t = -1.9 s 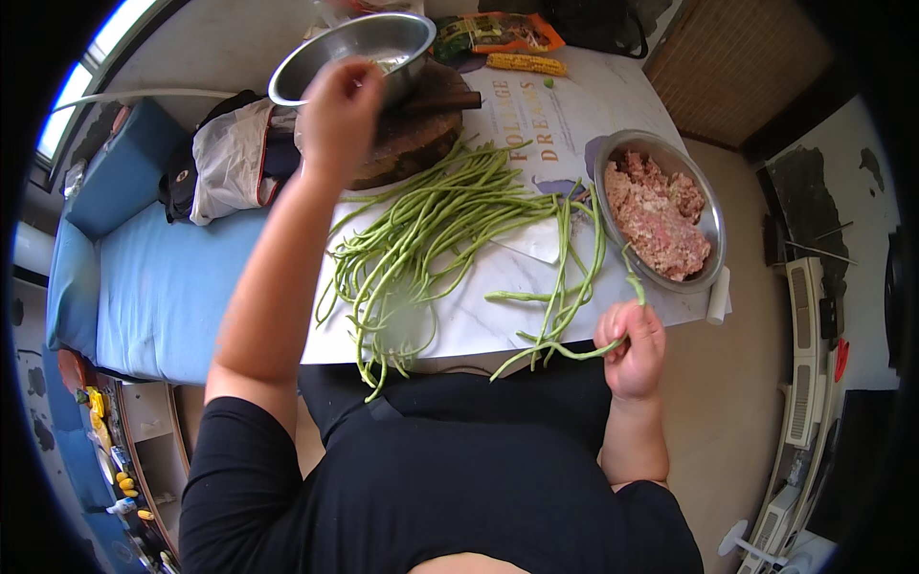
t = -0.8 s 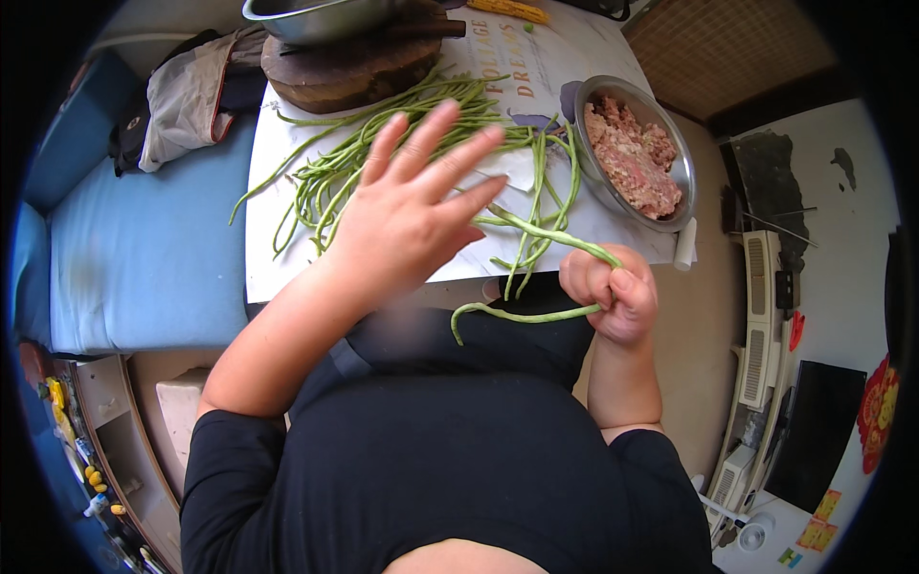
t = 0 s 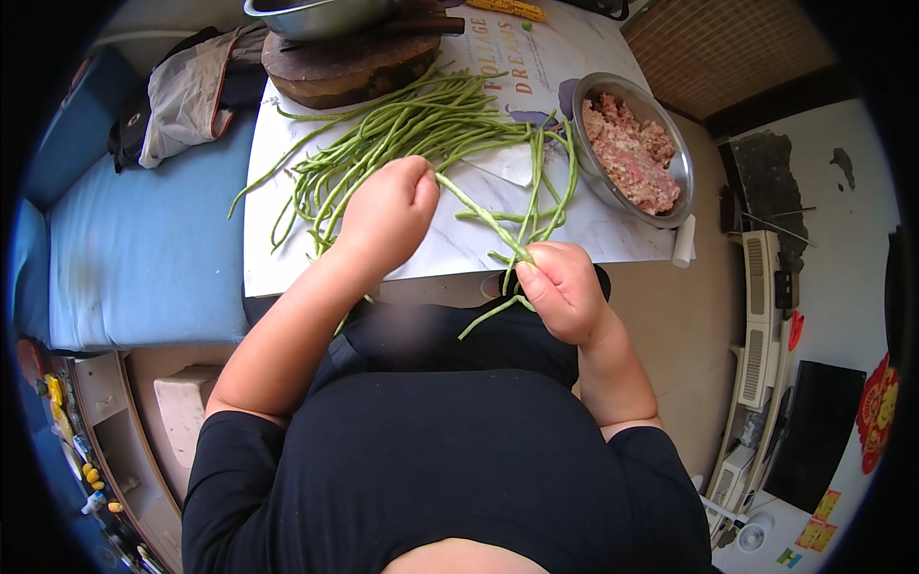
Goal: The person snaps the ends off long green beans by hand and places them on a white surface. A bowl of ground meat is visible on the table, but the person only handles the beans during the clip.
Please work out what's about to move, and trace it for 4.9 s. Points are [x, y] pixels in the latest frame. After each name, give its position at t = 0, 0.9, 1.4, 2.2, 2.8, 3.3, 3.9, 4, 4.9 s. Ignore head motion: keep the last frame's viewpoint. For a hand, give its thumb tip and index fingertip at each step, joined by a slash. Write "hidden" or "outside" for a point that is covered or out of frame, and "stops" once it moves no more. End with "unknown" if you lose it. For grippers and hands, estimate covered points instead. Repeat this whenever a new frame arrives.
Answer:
long green bean: [523, 254] [507, 216] [597, 203] [568, 199] hidden hidden hidden hidden hidden
long green bean: hidden hidden hidden [441, 172] [480, 79] [491, 153] [557, 137] [524, 158] [570, 186]
left hand: [434, 182]/[430, 192] [467, 227]/[470, 232] [401, 196]/[416, 192] [408, 235]/[406, 234] [368, 197]/[381, 200] [407, 254]/[428, 258] [374, 216]/[387, 218] [364, 200]/[379, 205] [391, 222]/[401, 225]
right hand: [520, 271]/[545, 284] [519, 225]/[514, 210] [611, 132]/[616, 116] [451, 135]/[455, 142] [607, 46]/[591, 42] [579, 93]/[570, 97] [573, 140]/[545, 137] [553, 177]/[523, 178] [574, 160]/[575, 148]

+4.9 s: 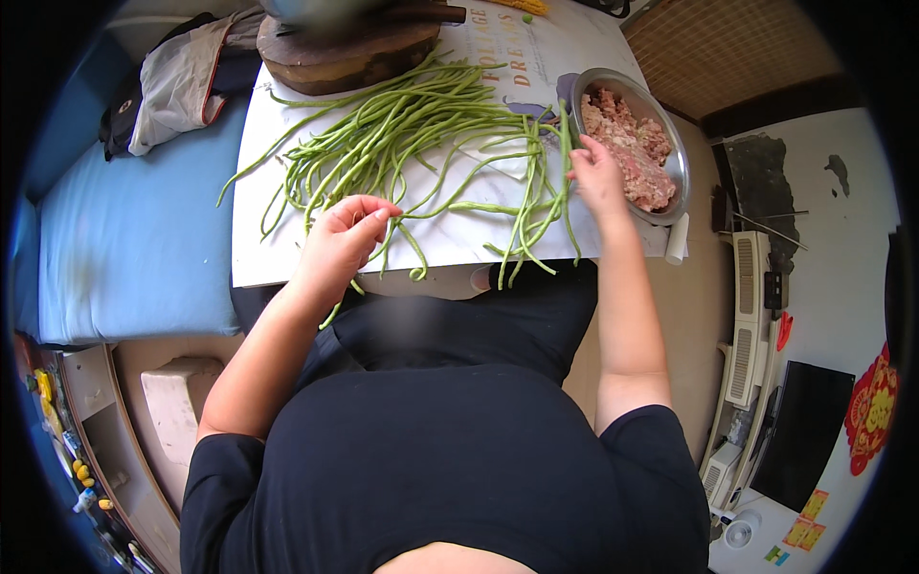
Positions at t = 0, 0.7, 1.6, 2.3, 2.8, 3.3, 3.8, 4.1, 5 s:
long green bean: [451, 199] [450, 203] [429, 164] [435, 160] [480, 194] [507, 215] [503, 259] [526, 238] [568, 181]
left hand: [385, 211]/[394, 214] [378, 227]/[373, 213] [357, 206]/[369, 206] [341, 201]/[363, 215] [380, 272]/[393, 282] [392, 216]/[412, 215] [393, 215]/[406, 213] [393, 215]/[407, 217] [412, 235]/[402, 216]
right hand: [570, 153]/[571, 142] [472, 199]/[475, 187] [460, 176]/[455, 167] [462, 179]/[459, 171] [500, 170]/[495, 165] [521, 255]/[508, 225] [525, 324]/[505, 322] [537, 312]/[529, 317] [542, 196]/[555, 176]

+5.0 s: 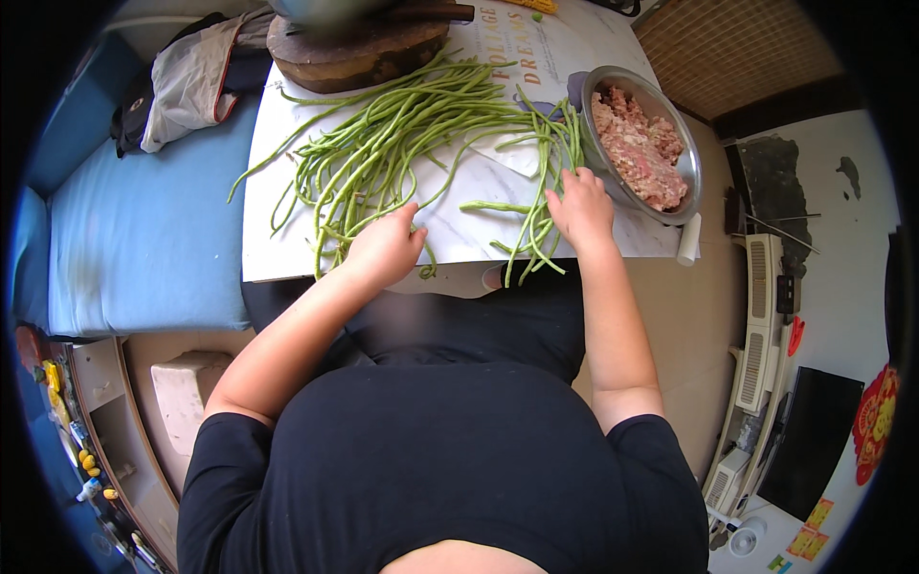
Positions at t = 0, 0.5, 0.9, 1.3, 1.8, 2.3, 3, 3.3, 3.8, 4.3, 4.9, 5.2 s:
long green bean: [459, 158] [467, 183] [484, 175] [508, 178] [549, 193] [527, 257] [575, 165] [569, 148] hidden hidden hidden hidden
white paper tissue: [513, 154] [513, 154] [513, 154] [513, 154] [513, 154] [513, 154] [513, 154] [513, 154] [516, 104] [540, 64] [451, 88] [450, 95]
left hand: [422, 232]/[413, 212] [436, 225]/[424, 224] [425, 207]/[442, 228] [433, 256]/[447, 256] [379, 218]/[395, 216] [404, 212]/[424, 219] [342, 115]/[355, 106] outside outside [424, 125]/[419, 122] stops
right hand: [553, 194]/[566, 174] [451, 196]/[447, 217] [502, 145]/[493, 166] [533, 132]/[516, 142] [556, 196]/[541, 240] [546, 266]/[551, 314] [569, 173]/[569, 187] [557, 148]/[565, 143] [516, 172]/[519, 167] [597, 112]/[586, 97] [457, 118]/[448, 108] [455, 118]/[448, 113]

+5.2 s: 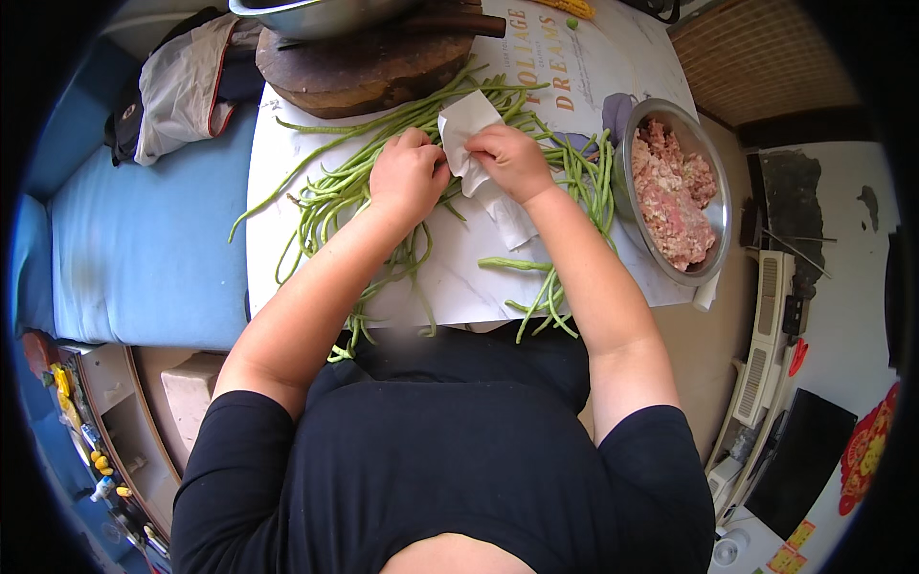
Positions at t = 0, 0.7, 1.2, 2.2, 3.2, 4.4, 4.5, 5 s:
white paper tissue: [477, 155] [474, 233] [486, 178] [472, 197] outside outside outside hidden
long green bean: hidden hidden hidden hidden hidden [499, 334] [498, 336] [503, 356]
left hand: [442, 165]/[441, 160] [471, 178]/[480, 135] [471, 188]/[471, 173] [459, 174]/[476, 164] [427, 196]/[419, 189] [414, 313]/[437, 314] [416, 319]/[435, 319] [427, 363]/[439, 353]
right hand: [477, 153]/[470, 146] [471, 151]/[472, 146] [497, 189]/[475, 187] [491, 238]/[491, 228] [509, 260]/[485, 258] [505, 348]/[514, 352] [507, 349]/[517, 353] [508, 369]/[515, 364]

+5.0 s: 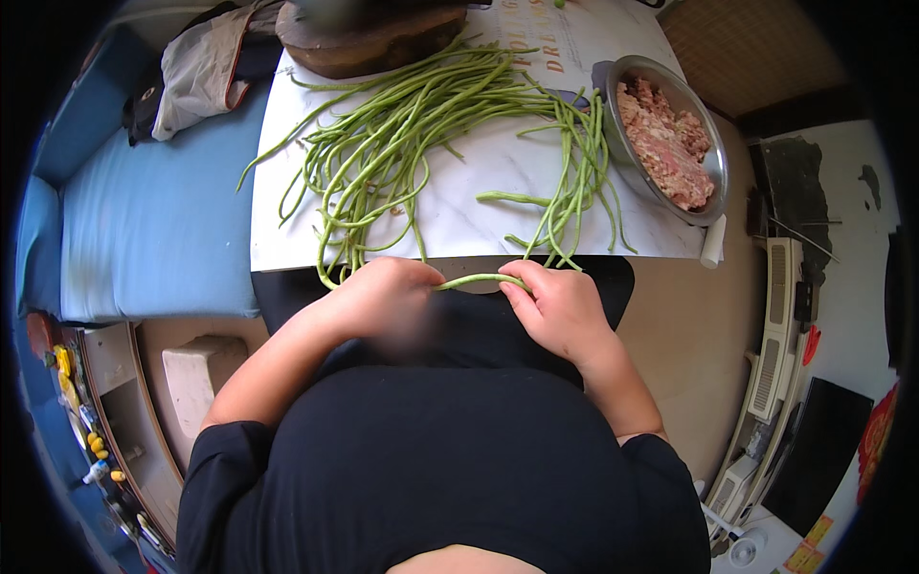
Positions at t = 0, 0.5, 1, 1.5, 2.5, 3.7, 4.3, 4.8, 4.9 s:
long green bean: [503, 278] [596, 167] hidden hidden hidden hidden hidden hidden hidden
long green bean: hidden hidden [397, 137] [539, 219] [524, 258] [571, 243] [569, 160] [603, 146] [609, 148]
left hand: [423, 289]/[436, 283] [359, 176]/[367, 180] [368, 177]/[357, 173] [442, 283]/[438, 274] [394, 145]/[383, 202] [465, 282]/[464, 292] [443, 194]/[452, 225] [447, 225]/[448, 236] [446, 224]/[450, 232]
right hand: [507, 288]/[515, 286] [587, 201]/[590, 190] [546, 196]/[551, 180] [553, 151]/[526, 147] [541, 247]/[499, 272] [647, 167]/[641, 171] [567, 156]/[542, 126] [625, 138]/[608, 130] [630, 140]/[615, 132]

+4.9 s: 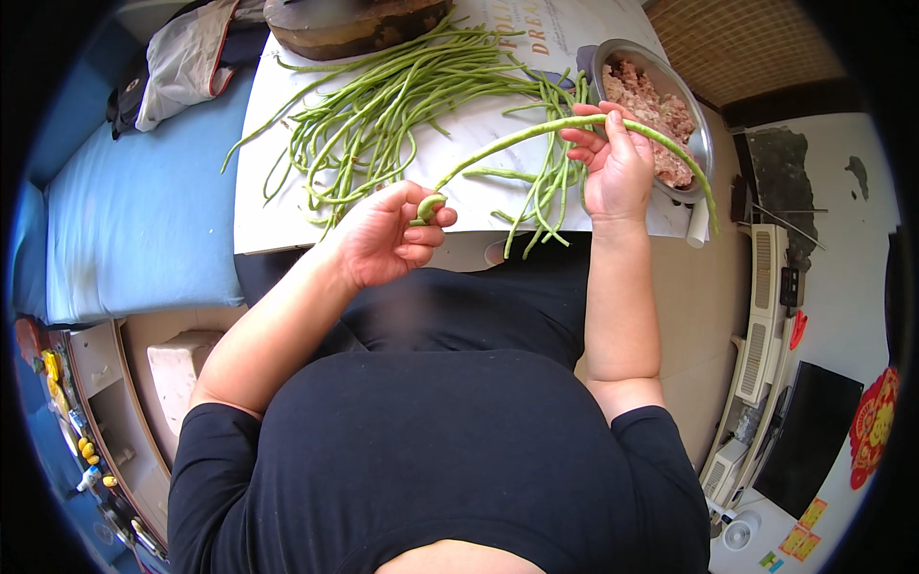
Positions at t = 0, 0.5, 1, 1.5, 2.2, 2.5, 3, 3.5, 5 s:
long green bean: [596, 119] [617, 154] [588, 166] [594, 141] hidden hidden hidden hidden hidden
long green bean: hidden hidden hidden hidden [480, 181] [519, 162] [554, 153] [549, 134] [519, 207]
left hand: [433, 195]/[437, 203] [451, 242]/[461, 242] [410, 191]/[418, 191] [401, 144]/[394, 143] [459, 200]/[451, 192] [430, 201]/[424, 193] [399, 160]/[396, 180] [420, 178]/[457, 186] [367, 164]/[388, 160]
right hand: [617, 114]/[601, 106] [663, 133]/[645, 117] [580, 135]/[576, 144] [594, 131]/[588, 145] [493, 142]/[472, 161] [548, 132]/[528, 150] [594, 133]/[573, 146] [608, 136]/[587, 141] [565, 245]/[539, 276]

